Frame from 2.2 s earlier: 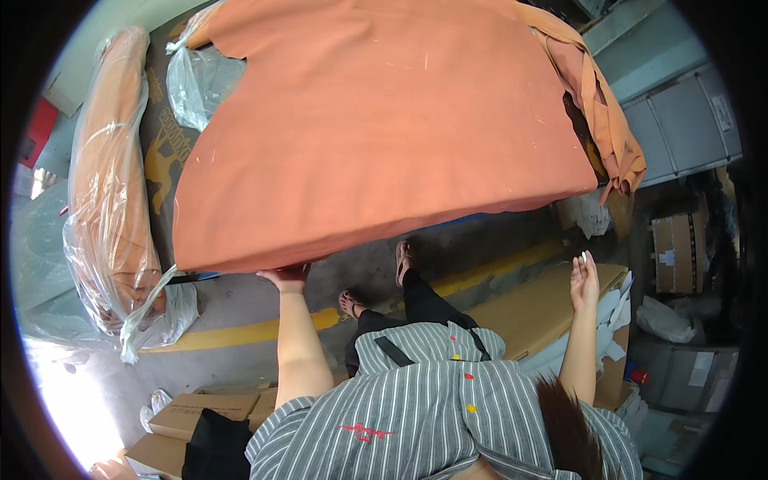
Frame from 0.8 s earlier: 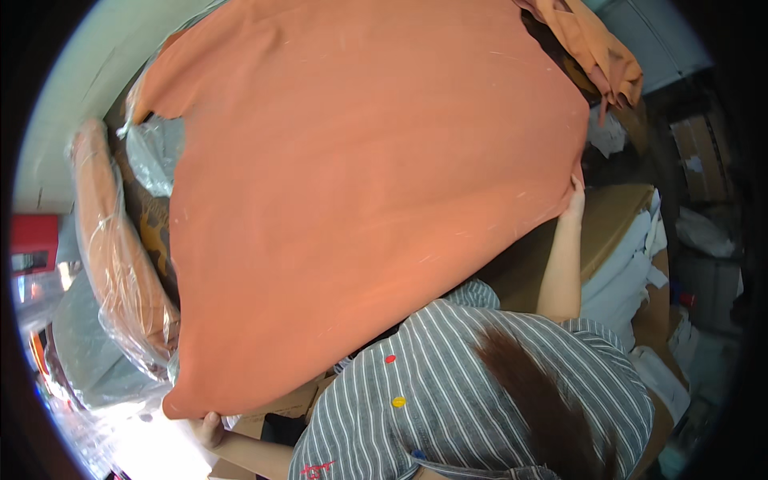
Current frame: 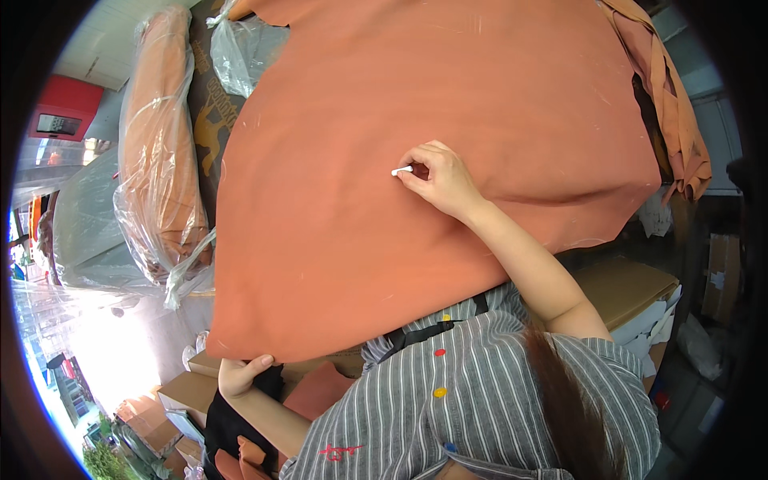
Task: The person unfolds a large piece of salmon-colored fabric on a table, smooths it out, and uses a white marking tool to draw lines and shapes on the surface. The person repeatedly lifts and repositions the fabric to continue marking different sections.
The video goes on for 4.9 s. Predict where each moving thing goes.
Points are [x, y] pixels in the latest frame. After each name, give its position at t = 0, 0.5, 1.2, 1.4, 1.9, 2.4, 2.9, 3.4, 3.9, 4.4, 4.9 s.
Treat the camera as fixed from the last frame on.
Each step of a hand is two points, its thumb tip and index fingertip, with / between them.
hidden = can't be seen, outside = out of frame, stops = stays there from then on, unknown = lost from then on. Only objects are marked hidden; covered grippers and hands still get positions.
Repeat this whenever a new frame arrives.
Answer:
large salmon-colored leather sheet: [414, 156] [423, 136] [484, 104] [476, 66] [470, 71] [468, 135] [434, 117] [416, 108] stops
white chalk marking stick: [402, 170] [552, 136] [663, 213] [668, 155] [648, 161] [690, 214] [592, 100] [437, 48] [361, 13] [283, 42] [282, 40]
left hand: [268, 359]/[258, 329] [242, 348]/[227, 303] [137, 190]/[150, 165] [214, 111]/[221, 87] [257, 196]/[272, 169] [260, 271]/[270, 266] [276, 140]/[279, 132] [293, 109]/[287, 106] [263, 100]/[249, 91] [275, 72]/[269, 62] [268, 74]/[261, 85]
right hand: [406, 173]/[408, 171] [558, 145]/[552, 143] [666, 217]/[657, 213] [674, 161]/[662, 149] [655, 163]/[642, 166] [695, 217]/[685, 216] [602, 100]/[589, 100] [437, 47]/[437, 47] [361, 15]/[363, 13] [285, 43]/[288, 41] [282, 42]/[284, 40]

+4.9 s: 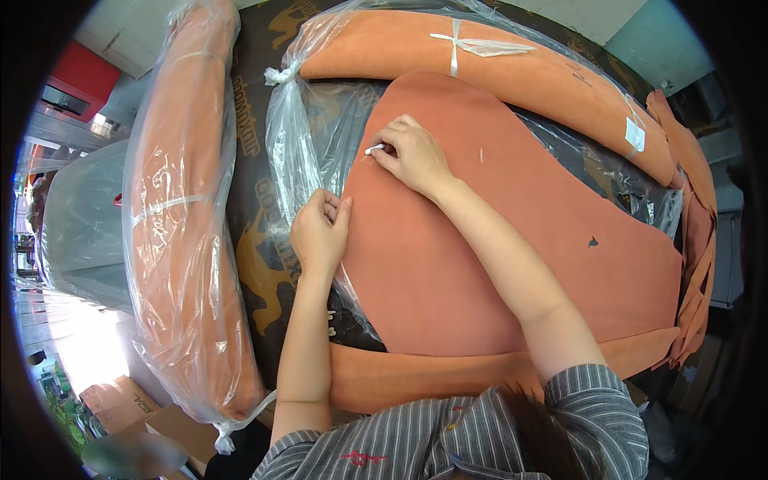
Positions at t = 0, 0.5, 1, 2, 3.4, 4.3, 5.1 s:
large salmon-colored leather sheet: [492, 258] [492, 258] [486, 262] [481, 266] [498, 266] [494, 275] [491, 277]
white chalk marking stick: [374, 149] [436, 98] [523, 122] [415, 130] [388, 218] [598, 186] [581, 258]
left hand: [350, 201]/[336, 211] [348, 201]/[336, 210] [344, 262]/[332, 264] [330, 259]/[326, 271] [326, 254]/[324, 262] [323, 251]/[319, 260] [318, 249]/[312, 260]
right hand: [375, 153]/[377, 150] [433, 99]/[436, 99] [522, 120]/[520, 122] [415, 129]/[417, 127] [393, 221]/[393, 214] [595, 189]/[595, 186] [577, 256]/[581, 257]

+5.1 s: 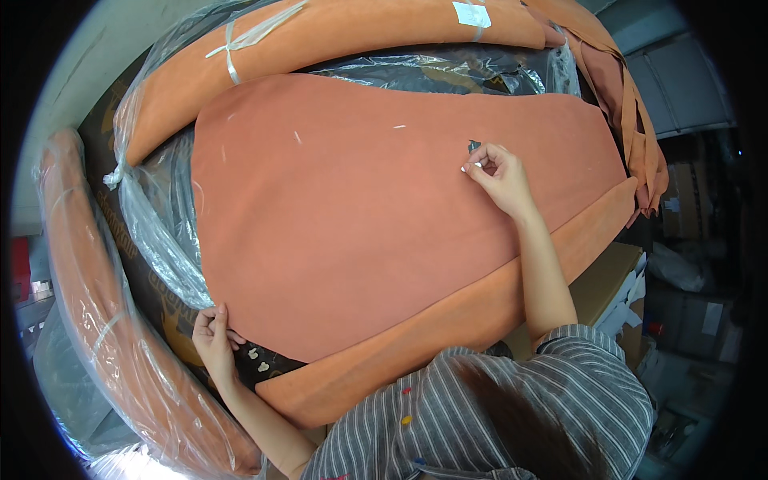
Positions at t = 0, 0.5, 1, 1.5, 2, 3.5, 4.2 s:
large salmon-colored leather sheet: [390, 234] [391, 230] [392, 230] [392, 220] [400, 218] [426, 219] [426, 219]
white chalk marking stick: [472, 166] [412, 171] [412, 112] [387, 103] [425, 109] [536, 170] [497, 114]
left hand: [219, 303]/[223, 314] [220, 300]/[224, 311] [221, 303]/[226, 312] [223, 305]/[228, 315] [223, 303]/[229, 311] [226, 275]/[202, 275] [240, 275]/[210, 277]
right hand: [467, 166]/[472, 165] [414, 173]/[417, 171] [409, 116]/[407, 112] [386, 108]/[389, 105] [424, 110]/[423, 111] [536, 176]/[533, 172] [499, 118]/[502, 117]

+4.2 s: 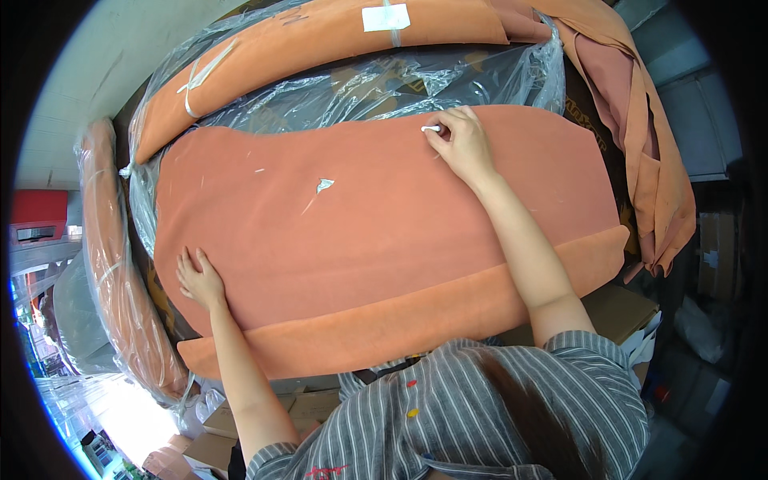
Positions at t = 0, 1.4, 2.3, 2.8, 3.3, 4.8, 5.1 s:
large salmon-colored leather sheet: [384, 234] [384, 234] [384, 234] [406, 232] [394, 237] [411, 223] [411, 223]
white chalk marking stick: [431, 128] [458, 119] [551, 125] [601, 174] [576, 171] [514, 142] [532, 140]
left hand: [199, 251]/[183, 248] [197, 253]/[180, 250] [191, 252]/[175, 251] [191, 251]/[176, 248] [184, 246]/[170, 243] [258, 331]/[239, 323] [258, 330]/[239, 322]
right hand: [432, 133]/[438, 131] [453, 121]/[457, 120] [548, 125]/[551, 126] [609, 163]/[594, 171] [583, 160]/[579, 171] [509, 145]/[514, 144] [530, 140]/[535, 140]

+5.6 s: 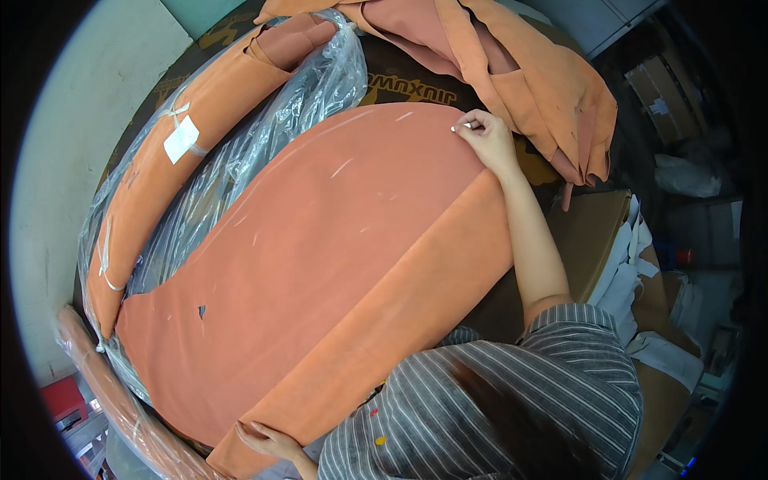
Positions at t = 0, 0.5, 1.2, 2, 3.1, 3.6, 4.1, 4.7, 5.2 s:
large salmon-colored leather sheet: [324, 276] [324, 276] [337, 274] [340, 264] [340, 268] stops
white chalk marking stick: [461, 126] [445, 124] [493, 197] [438, 180] [513, 159] [514, 179] [507, 217] [427, 249] [514, 204]
left hand: [251, 423]/[237, 423] [250, 421]/[236, 422] [360, 322]/[339, 293] [462, 344]/[469, 331] stops
right hand: [460, 127]/[462, 126] [439, 130]/[443, 128] [498, 189]/[494, 200] [440, 184]/[441, 179] [510, 158]/[508, 157] [511, 182]/[511, 181] [505, 219]/[507, 214] [427, 254]/[430, 249] [509, 206]/[511, 204]

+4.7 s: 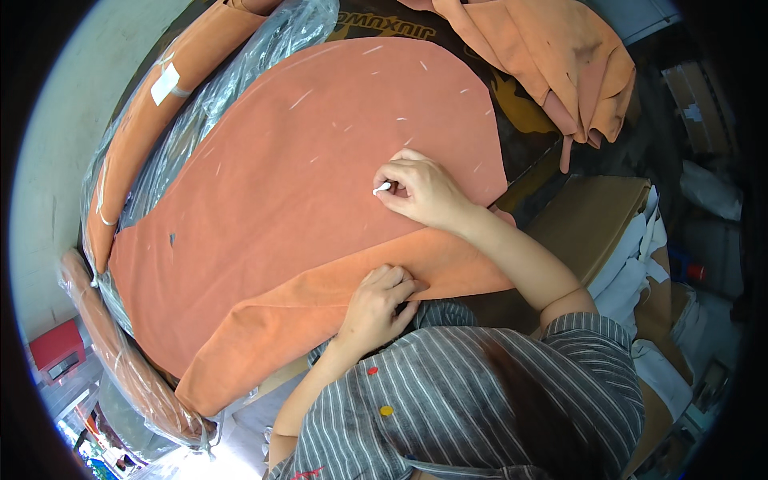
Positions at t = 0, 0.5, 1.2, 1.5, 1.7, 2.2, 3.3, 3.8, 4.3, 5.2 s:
large salmon-colored leather sheet: [318, 216] [323, 214] [327, 216] [329, 213] [330, 219] [339, 226] [277, 245] [258, 238] [313, 216] [266, 226]
white chalk marking stick: [382, 188] [494, 151] [493, 153] [502, 183] [501, 181] [440, 226] [361, 112] [301, 61] [593, 182] [445, 250]
left hand: [410, 303]/[423, 287] [413, 303]/[422, 289] [410, 304]/[419, 289] [410, 317]/[422, 301] [419, 342]/[429, 328] [439, 369]/[450, 359] [421, 339]/[431, 324] [394, 310]/[396, 293] [470, 361]/[498, 341] [215, 305]/[201, 289]
right hand: [382, 194]/[385, 189] [487, 152]/[491, 150] [489, 156]/[495, 153] [497, 184]/[502, 179] [499, 183]/[503, 175] [444, 230]/[447, 224] [366, 105]/[364, 108] [301, 49]/[302, 59] [595, 153]/[586, 194] [448, 237]/[455, 246]

